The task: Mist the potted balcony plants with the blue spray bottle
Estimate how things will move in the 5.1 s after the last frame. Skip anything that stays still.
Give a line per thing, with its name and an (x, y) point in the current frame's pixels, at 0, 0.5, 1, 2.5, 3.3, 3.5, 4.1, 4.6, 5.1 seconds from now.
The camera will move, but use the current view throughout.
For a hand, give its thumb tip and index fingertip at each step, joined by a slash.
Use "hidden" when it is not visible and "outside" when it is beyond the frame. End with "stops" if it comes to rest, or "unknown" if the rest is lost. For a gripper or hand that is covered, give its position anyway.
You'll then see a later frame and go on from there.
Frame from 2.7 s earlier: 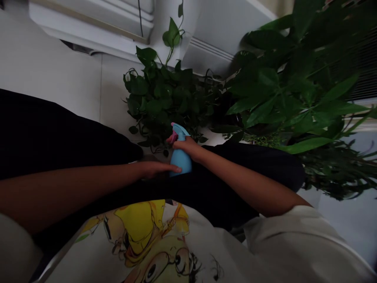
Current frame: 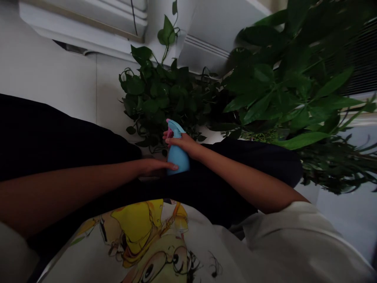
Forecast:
right hand: (165, 140)/(164, 131) (176, 144)/(169, 133) (176, 143)/(170, 135) (172, 150)/(167, 136) (169, 141)/(170, 137) (169, 141)/(171, 140) (168, 137)/(167, 131) (168, 139)/(170, 139) (165, 138)/(162, 124)

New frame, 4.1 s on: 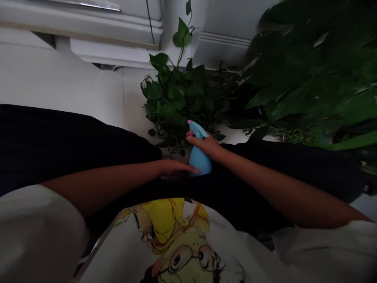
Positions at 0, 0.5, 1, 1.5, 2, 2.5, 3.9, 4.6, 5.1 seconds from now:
right hand: (186, 138)/(185, 132) (186, 140)/(188, 141) (183, 140)/(179, 127) (183, 139)/(185, 140) (184, 140)/(183, 139) (186, 136)/(182, 126) (186, 137)/(182, 130) (186, 136)/(183, 131) (187, 136)/(184, 124)

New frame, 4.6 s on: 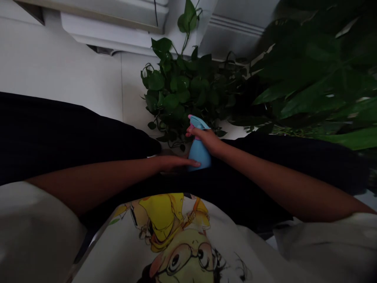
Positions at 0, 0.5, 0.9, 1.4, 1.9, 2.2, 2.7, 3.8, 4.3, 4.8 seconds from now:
blue spray bottle: (200, 148) (200, 147) (199, 147) (201, 148) (203, 149) (203, 149) (202, 151) (205, 155) (203, 159) (185, 150)
left hand: (200, 166)/(203, 164) (201, 166)/(204, 161) (201, 166)/(203, 158) (203, 168)/(204, 162) (206, 170)/(206, 163) (206, 168)/(207, 162) (204, 166)/(205, 163) (207, 160)/(207, 168) (206, 144)/(202, 142) (195, 114)/(194, 114)
right hand: (189, 131)/(186, 126) (190, 131)/(187, 118) (191, 134)/(187, 127) (192, 135)/(188, 133) (196, 138)/(196, 137) (196, 136)/(193, 133) (197, 135)/(194, 126) (203, 133)/(202, 136) (194, 147)/(201, 137) (184, 143)/(192, 126)

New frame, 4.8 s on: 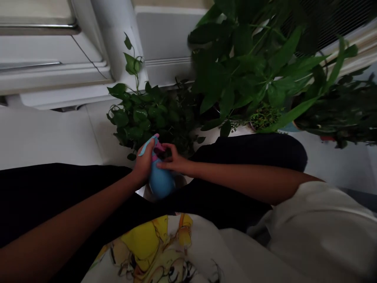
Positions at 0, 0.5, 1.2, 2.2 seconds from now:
blue spray bottle: (159, 172) (163, 165) stops
left hand: (154, 139)/(158, 137) (165, 135)/(166, 130) (167, 141)/(165, 142) (170, 149)/(164, 143)
right hand: (153, 168)/(162, 147) (160, 173)/(159, 165) (164, 163)/(164, 157) (161, 175)/(166, 161)

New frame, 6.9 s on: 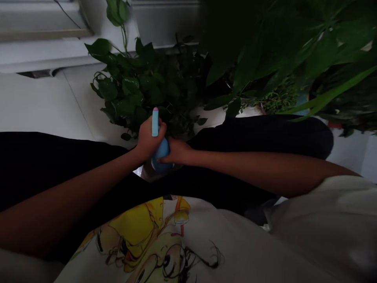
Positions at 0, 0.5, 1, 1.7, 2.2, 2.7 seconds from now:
blue spray bottle: (160, 148) (157, 146) (157, 162) (155, 165) (152, 165) (157, 162)
left hand: (164, 123)/(162, 126) (161, 124)/(159, 124) (177, 140)/(172, 130) (161, 141)/(158, 143) (154, 144)/(152, 148) (159, 139)/(158, 140)

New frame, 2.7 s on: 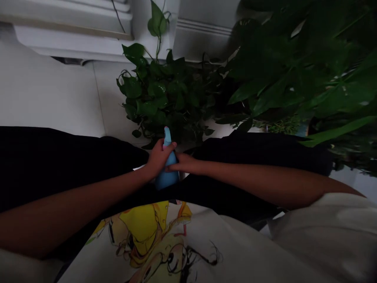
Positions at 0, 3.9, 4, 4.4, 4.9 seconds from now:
blue spray bottle: (168, 164) (182, 166) (182, 164) (182, 164) (180, 162)
right hand: (165, 171)/(165, 161) (178, 163)/(183, 157) (179, 164)/(183, 155) (177, 167)/(183, 153) (175, 170)/(181, 155)

